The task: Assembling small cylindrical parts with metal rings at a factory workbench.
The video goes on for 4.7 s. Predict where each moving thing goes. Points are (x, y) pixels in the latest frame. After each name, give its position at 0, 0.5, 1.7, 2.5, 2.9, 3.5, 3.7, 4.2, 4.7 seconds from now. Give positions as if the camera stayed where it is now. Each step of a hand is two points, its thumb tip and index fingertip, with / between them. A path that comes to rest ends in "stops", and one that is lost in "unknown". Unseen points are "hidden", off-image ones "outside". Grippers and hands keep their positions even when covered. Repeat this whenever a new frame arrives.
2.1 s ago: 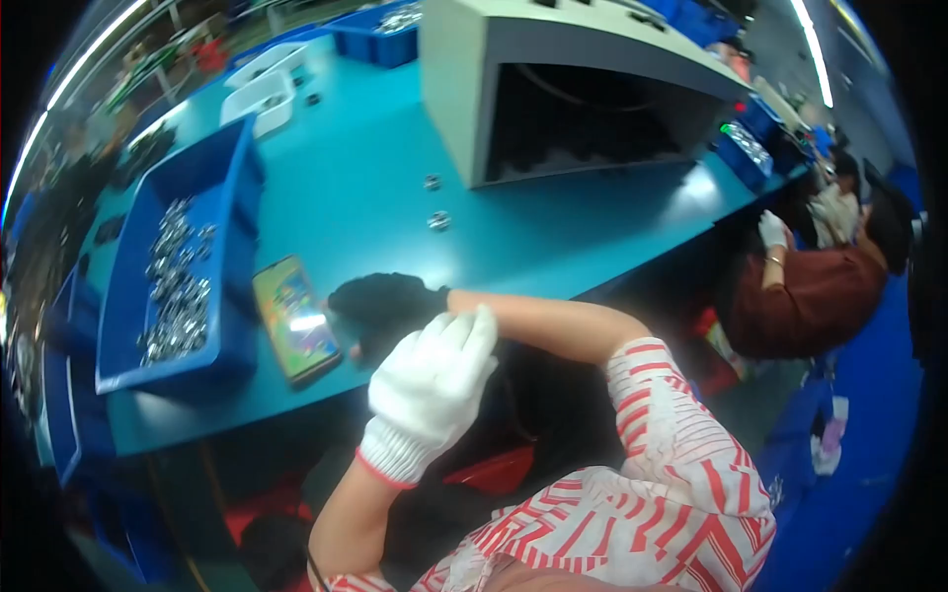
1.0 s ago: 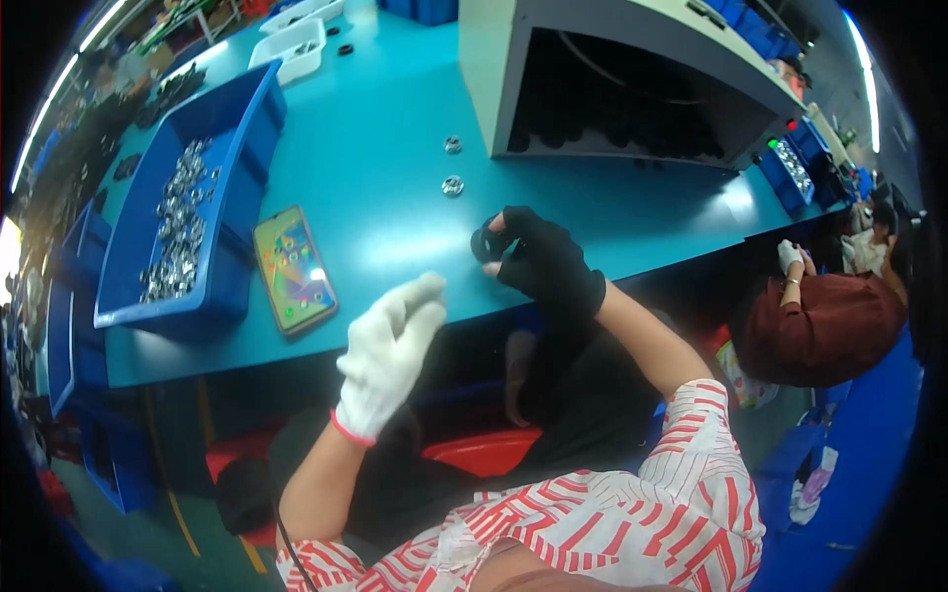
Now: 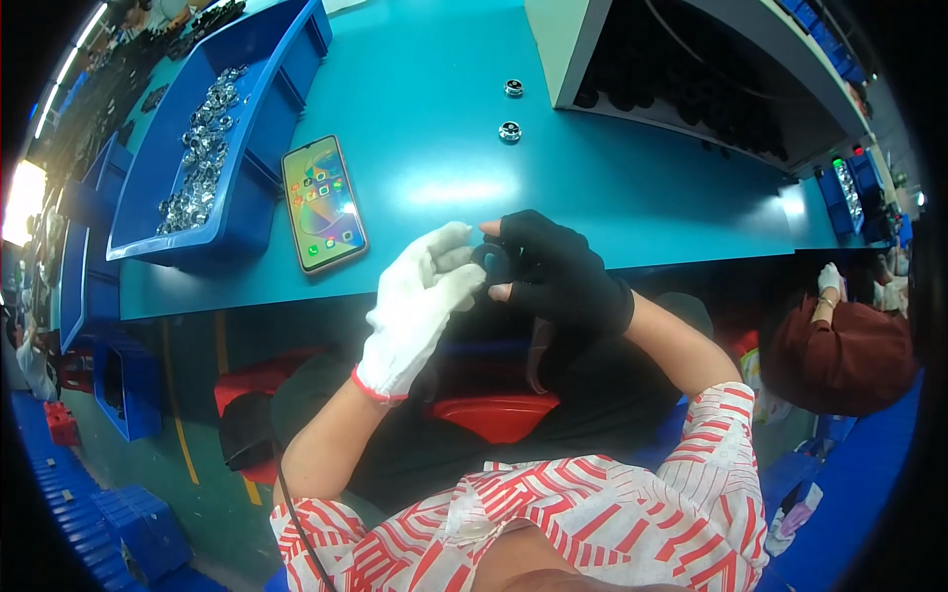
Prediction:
black rubber ring: (492, 265) hidden (452, 229) (483, 267) (495, 277) (486, 291) (482, 323) hidden hidden
chrome wheel hub: (510, 132) (510, 132) (510, 132) (496, 265) (504, 276) (489, 299) (481, 333) hidden hidden
left hand: (473, 262)/(460, 230) (490, 270)/(486, 244) (434, 230)/(445, 211) (472, 277)/(482, 246) (484, 285)/(493, 255) (505, 313)/(473, 249) (500, 337)/(485, 295) (490, 354)/(473, 327) (484, 345)/(476, 335)
right hand: (500, 294)/(489, 234) (500, 305)/(479, 253) (526, 124)/(523, 105) (507, 287)/(506, 248) (512, 300)/(506, 264) (509, 315)/(506, 271) (503, 335)/(495, 299) (496, 361)/(484, 336) (496, 360)/(484, 334)

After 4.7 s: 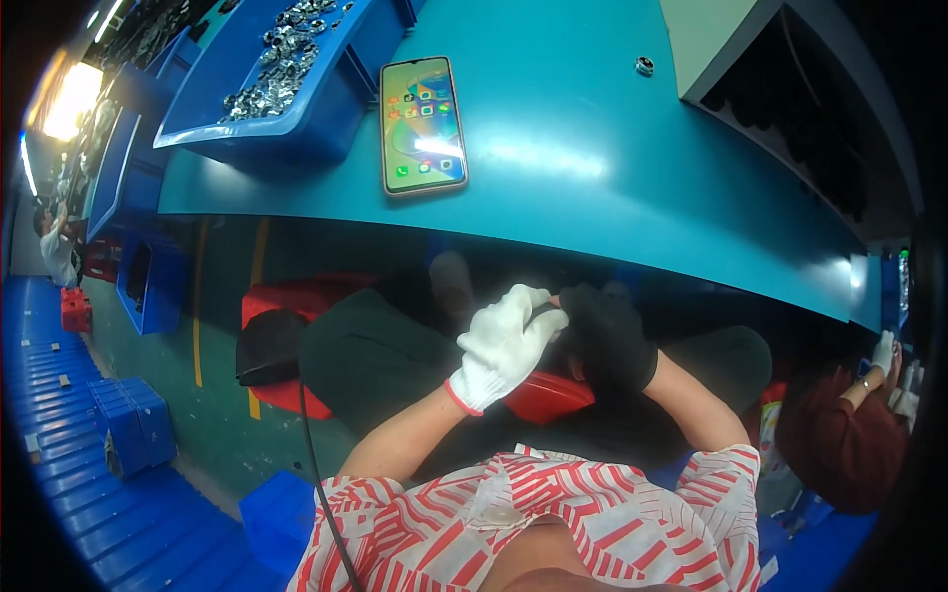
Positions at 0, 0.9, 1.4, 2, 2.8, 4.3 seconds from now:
black rubber ring: hidden (538, 310) (539, 317) (547, 317) (543, 314) (557, 323)
chrome wheel hub: hidden (542, 313) (544, 318) (546, 317) (550, 316) (560, 326)
right hand: (560, 334)/(558, 304) (552, 333)/(555, 294) (550, 347)/(549, 307) (552, 342)/(556, 310) (552, 339)/(554, 302) (566, 310)/(556, 317)

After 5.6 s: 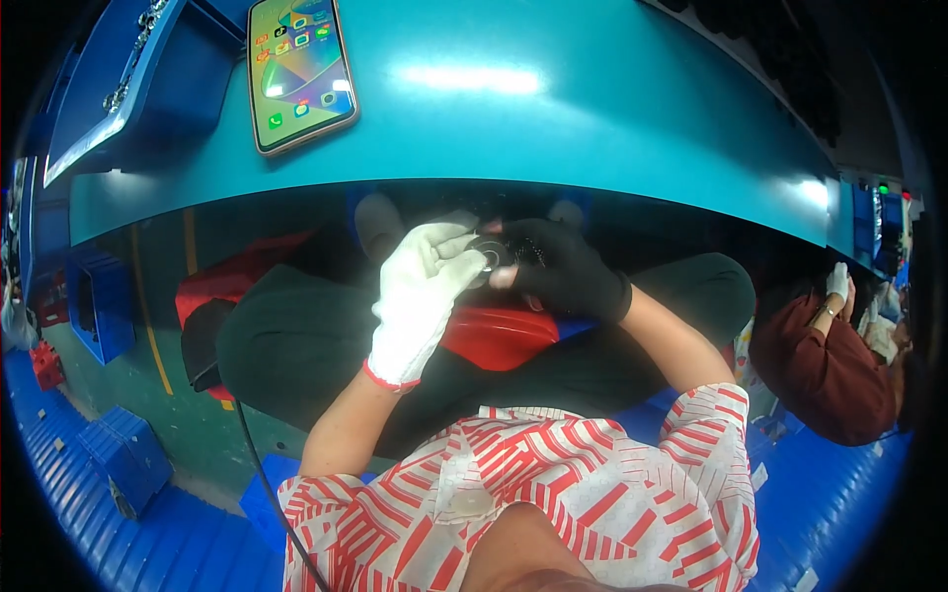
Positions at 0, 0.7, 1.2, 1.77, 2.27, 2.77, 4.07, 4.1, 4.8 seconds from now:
black rubber ring: (489, 255) (497, 254) (495, 250) (500, 239) hidden hidden hidden hidden hidden
chrome wheel hub: (489, 259) (498, 258) (494, 247) (500, 238) hidden hidden hidden hidden hidden
left hand: (474, 254)/(466, 225) (478, 253)/(477, 231) (485, 257)/(482, 234) (482, 264)/(465, 220) (465, 247)/(461, 222) (494, 252)/(492, 226) (487, 263)/(459, 214) (481, 259)/(462, 216) (481, 261)/(477, 216)
right hand: (500, 278)/(492, 242) (509, 259)/(499, 250) (506, 280)/(498, 234) (507, 269)/(507, 237) (626, 179)/(630, 163) (664, 14)/outside (522, 247)/(501, 228) (521, 252)/(502, 227) (517, 266)/(505, 249)

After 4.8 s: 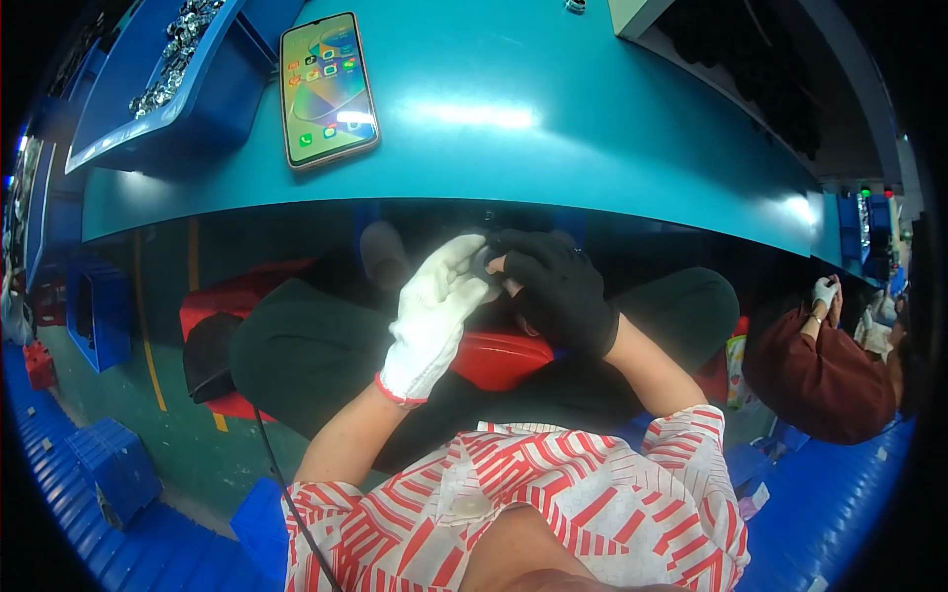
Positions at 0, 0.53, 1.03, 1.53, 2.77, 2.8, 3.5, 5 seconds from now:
black rubber ring: (487, 263) (493, 266) (507, 281) (472, 245) (480, 268) (480, 269) (480, 277) (489, 280)
chrome wheel hub: (575, 4) (575, 4) (575, 4) (572, 12) (486, 274) (486, 275) hidden (490, 279)
left hand: (483, 277)/(479, 238) (484, 279)/(480, 241) (495, 297)/(500, 251) (455, 248)/(464, 221) (495, 284)/(467, 233) (494, 283)/(466, 234) (487, 286)/(476, 257) (497, 290)/(480, 246)
right hand: (515, 283)/(505, 266) (516, 286)/(509, 242) (533, 286)/(528, 242) (590, 16)/outside (496, 290)/(495, 245) (496, 290)/(496, 249) (493, 298)/(494, 263) (492, 311)/(495, 261)

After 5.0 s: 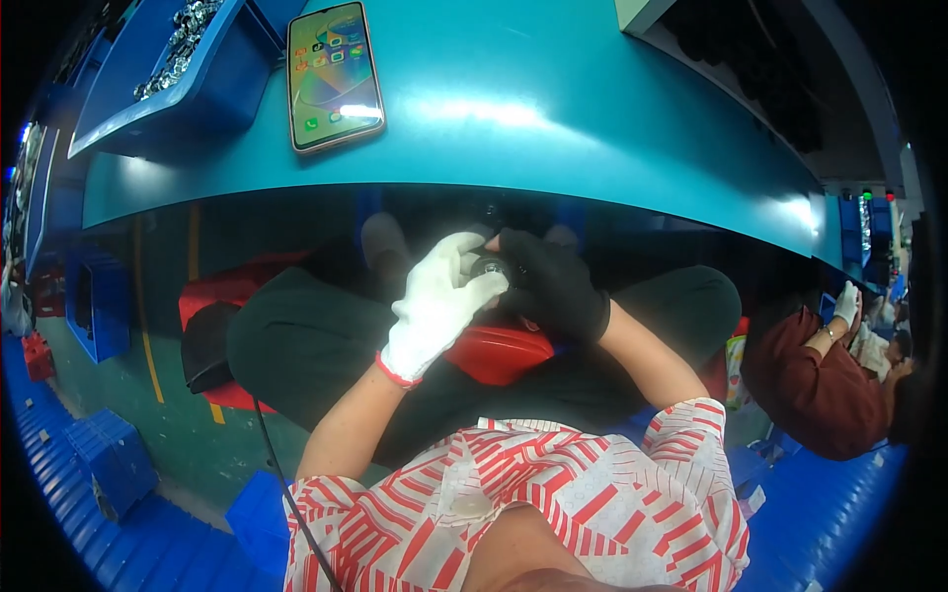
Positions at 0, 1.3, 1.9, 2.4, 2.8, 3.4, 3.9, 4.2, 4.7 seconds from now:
black rubber ring: (490, 271) (482, 273) (485, 261) (471, 248) (476, 260) (493, 261) stops
chrome wheel hub: (492, 269) hidden (489, 265) (472, 248) (476, 260) (493, 256) (497, 257) (498, 265) (496, 257)
left hand: (498, 281)/(482, 237) (495, 282)/(483, 244) (489, 273)/(476, 236) (471, 257)/(473, 236) (485, 267)/(479, 242) (476, 264)/(468, 240) (492, 274)/(473, 234) (494, 279)/(484, 235) (479, 267)/(469, 229)
right hand: (493, 301)/(497, 251) (495, 301)/(488, 259) (506, 283)/(490, 247) (495, 284)/(486, 245) (493, 296)/(482, 247) (500, 281)/(490, 244) (505, 255)/(486, 251) (506, 259)/(493, 250) (501, 292)/(490, 237)

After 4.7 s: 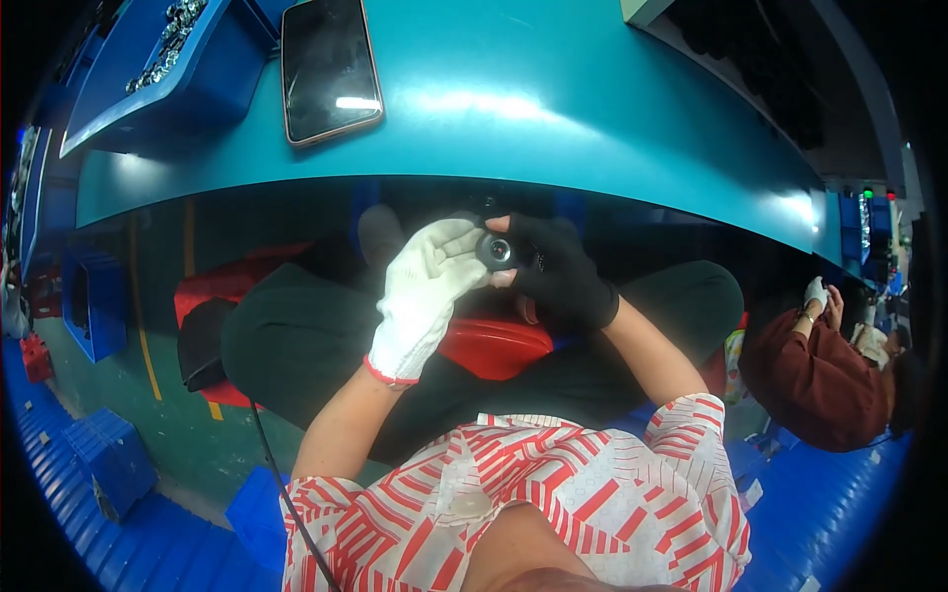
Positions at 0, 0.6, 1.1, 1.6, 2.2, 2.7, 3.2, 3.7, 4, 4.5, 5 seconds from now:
blue plastic bin of chrome parts: (172, 56) (172, 56) (172, 56) (172, 56) (172, 56) (172, 56) (172, 56) (172, 56) (172, 56) outside hidden
left hand: (480, 260)/(470, 222) (466, 251)/(459, 230) (372, 220)/(380, 189) (195, 328)/(193, 275) (178, 395)/(164, 361) (194, 307)/(185, 285) (201, 188)/(183, 171) (136, 175)/(108, 170) (102, 102)/(81, 99) (84, 106)/(78, 136) unknown
right hand: (503, 286)/(492, 230) (500, 273)/(496, 215) (552, 232)/(557, 219) (510, 111)/(519, 93) (515, 101)/(522, 82) (521, 104)/(525, 86) (531, 114)/(537, 99) outside outside outside outside

